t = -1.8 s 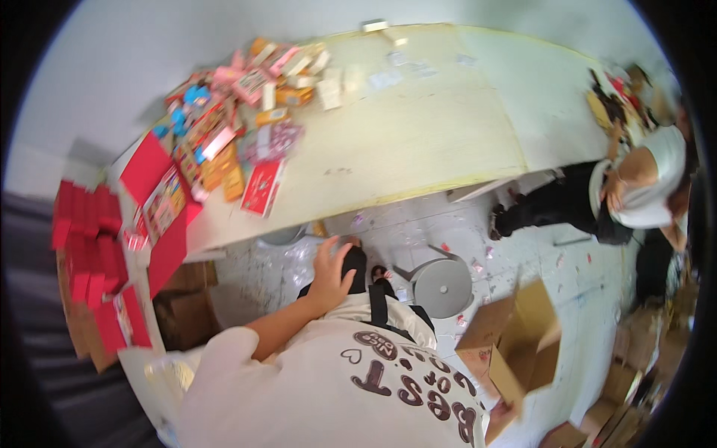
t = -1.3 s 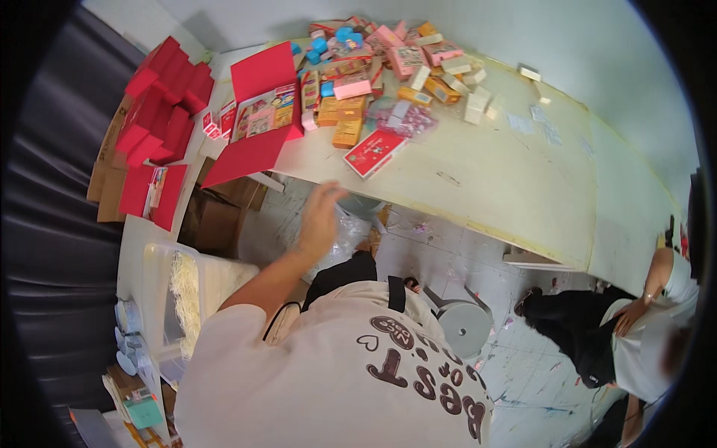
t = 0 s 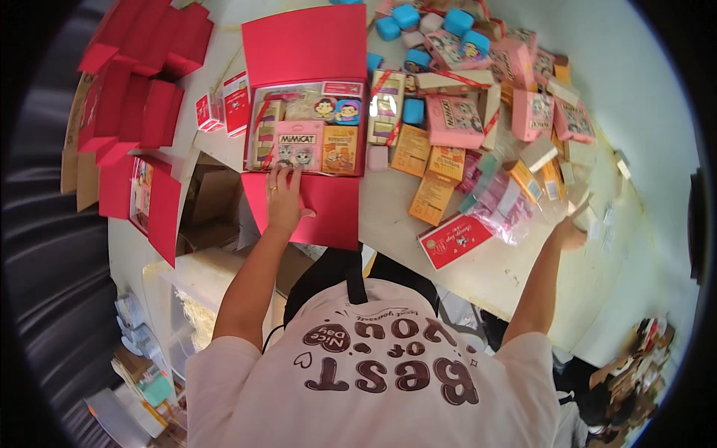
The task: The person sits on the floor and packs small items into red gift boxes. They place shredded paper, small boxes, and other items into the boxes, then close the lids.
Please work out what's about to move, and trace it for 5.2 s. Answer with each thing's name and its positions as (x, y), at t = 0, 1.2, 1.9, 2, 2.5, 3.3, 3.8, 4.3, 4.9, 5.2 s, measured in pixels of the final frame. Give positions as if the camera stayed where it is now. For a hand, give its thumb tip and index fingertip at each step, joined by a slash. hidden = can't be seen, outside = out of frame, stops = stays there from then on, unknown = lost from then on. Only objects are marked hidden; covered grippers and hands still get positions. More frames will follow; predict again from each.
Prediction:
small cream carton: (579, 208) (233, 125) (244, 115) (247, 131) (278, 88) (301, 102) (307, 105) (313, 106) (310, 101) (310, 101)
left hand: (312, 214)/(299, 168) (249, 132)/(266, 134) (265, 130)/(274, 127) (267, 142)/(279, 138) (287, 128)/(295, 114) (288, 131)/(293, 118) (290, 132)/(295, 116) (290, 130)/(299, 115) (234, 229)/(227, 215) (249, 263)/(250, 264)
right hand: (564, 210)/(576, 224) (289, 126)/(281, 156) (252, 163)/(281, 121) (259, 168)/(266, 120) (300, 111)/(295, 78) (321, 118)/(301, 96) (319, 119)/(307, 100) (308, 133)/(315, 115) (262, 164)/(282, 156) (291, 162)/(316, 156)

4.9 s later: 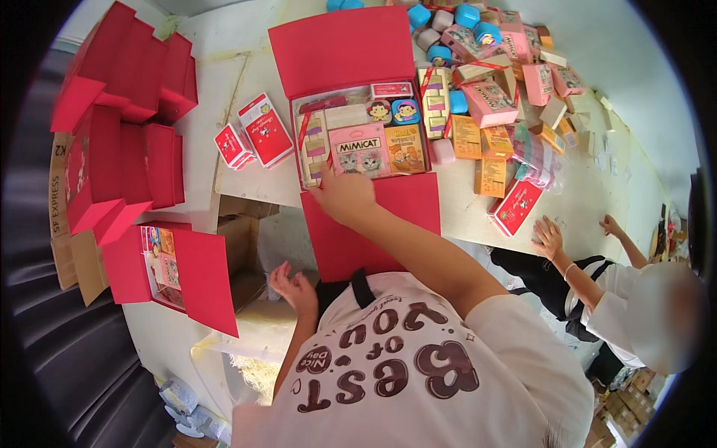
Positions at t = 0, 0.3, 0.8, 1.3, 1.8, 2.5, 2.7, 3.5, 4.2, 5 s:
open filled red gift box: (358, 134) (358, 134) (358, 134) (358, 134) (358, 134) (363, 131) (375, 122) (545, 150) (599, 257) (616, 237)
left hand: (295, 273)/(281, 261) (306, 306)/(306, 307) (308, 299)/(309, 298) (315, 307)/(318, 306) (319, 313)/(322, 312) (291, 158)/(288, 157) (292, 149)/(290, 154) (373, 118)/(367, 128) (578, 246)/(570, 245) (547, 108)/(556, 99)
right hand: (319, 191)/(335, 177) (354, 180)/(372, 168) (404, 134)/(409, 116) (363, 128)/(365, 110) (352, 111)/(354, 101) (488, 193)/(489, 189) (430, 167)/(429, 165) (559, 237)/(571, 218) (603, 311)/(604, 303) (609, 91)/(611, 81)

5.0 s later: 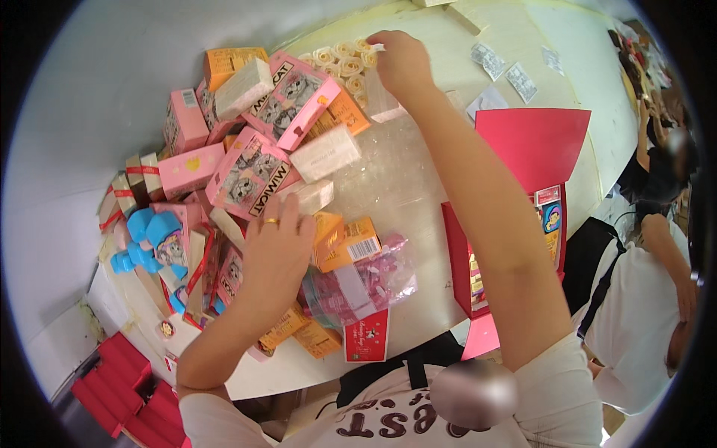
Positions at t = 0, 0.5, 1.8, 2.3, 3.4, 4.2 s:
cream artificial rose: (325, 56) (344, 47) (336, 60) (375, 145) (388, 215) (500, 213)
cream artificial rose: (367, 52) (366, 51) (388, 93) (429, 170) (415, 276) (542, 234)
left hand: (304, 244)/(305, 220) (332, 38)/(337, 33) (322, 55)/(343, 39) (375, 146)/(379, 120) (384, 232)/(409, 214) (509, 217)/(503, 203)
right hand: (385, 61)/(378, 41) (370, 65)/(373, 52) (417, 92)/(411, 69) (425, 177)/(438, 136) (404, 333)/(450, 271) (535, 238)/(544, 223)

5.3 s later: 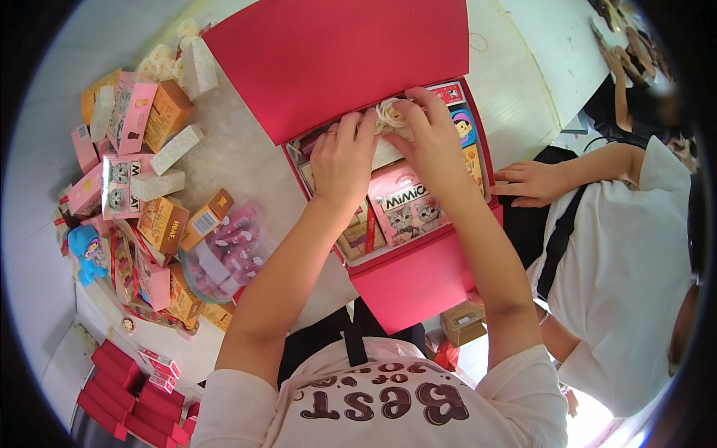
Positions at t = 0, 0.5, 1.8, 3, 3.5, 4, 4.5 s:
open filled red gift box: hidden hidden hidden (214, 434) (214, 434) (214, 434) (219, 416)
left hand: (377, 137)/(369, 115) (375, 134)/(376, 113) (372, 142)/(371, 118) (313, 396)/(314, 397) (252, 412)/(251, 408) (226, 435)/(229, 438) (246, 427)/(247, 423)
right hand: (397, 131)/(395, 105) (406, 139)/(404, 109) (425, 138)/(410, 105) (352, 357)/(350, 364) (282, 225)/(281, 226) (231, 300)/(235, 286) (193, 412)/(187, 399)

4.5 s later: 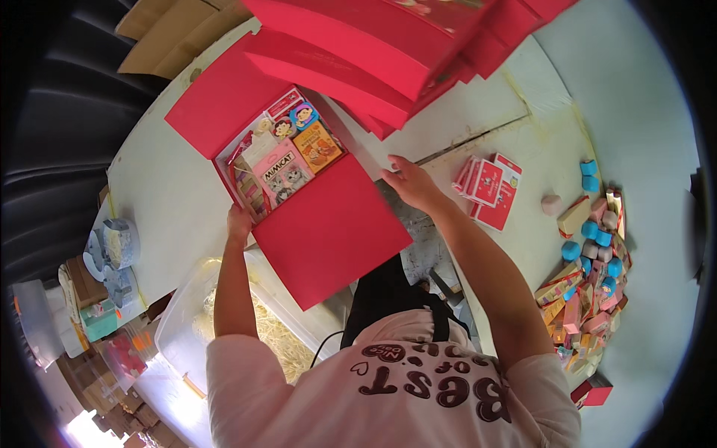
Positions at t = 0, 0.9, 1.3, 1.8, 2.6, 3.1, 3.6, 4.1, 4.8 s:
open filled red gift box: (280, 157) (347, 372) (538, 325) (564, 147) (558, 121) stops
stack of red gift boxes: (358, 56) (358, 56) (358, 56) (358, 56) (358, 56) (352, 65) (359, 75) (545, 145) (550, 403)
left hand: (248, 203)/(251, 202) (271, 354)/(264, 333) (447, 311)/(449, 294) (515, 115)/(511, 113) (531, 235)/(537, 214) (276, 39)/(290, 48) (324, 39)/(334, 53) (506, 143)/(496, 154) (564, 382)/(552, 379)
right hand: (384, 174)/(392, 162) (401, 363)/(395, 314) (547, 362)/(551, 339) (505, 348)/(509, 338) (524, 249)/(524, 239) (449, 119)/(420, 118) (439, 131)/(405, 125) (539, 209)/(521, 193) (530, 424)/(529, 415)

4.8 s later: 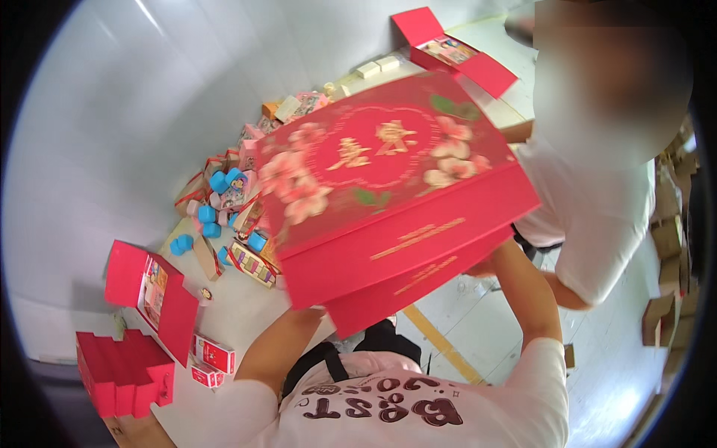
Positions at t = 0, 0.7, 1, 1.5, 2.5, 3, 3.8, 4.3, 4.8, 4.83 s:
stack of red gift boxes: (392, 196) (464, 132) (464, 119) (427, 74) stops
red floral gift box with shredded paper: (95, 372) (95, 372) (95, 372) (95, 372) (169, 342) (259, 330) (246, 325) (250, 312) (261, 306) (261, 306)
left hand: (322, 224)/(346, 225) (402, 181)/(409, 192) (396, 178)/(400, 184) (146, 400)/(143, 399) (176, 400)/(164, 399) (249, 362)/(242, 342) (181, 286)/(170, 293) (208, 301)/(191, 291) (221, 309)/(202, 303) (221, 309)/(203, 303)
right hand: (463, 182)/(446, 195) (522, 153)/(513, 159) (526, 138)/(518, 143) (352, 177)/(352, 166) (206, 342)/(210, 327) (307, 332)/(303, 314) (296, 325)/(300, 324) (304, 334)/(287, 325) (337, 228)/(345, 205) (335, 223)/(346, 201)

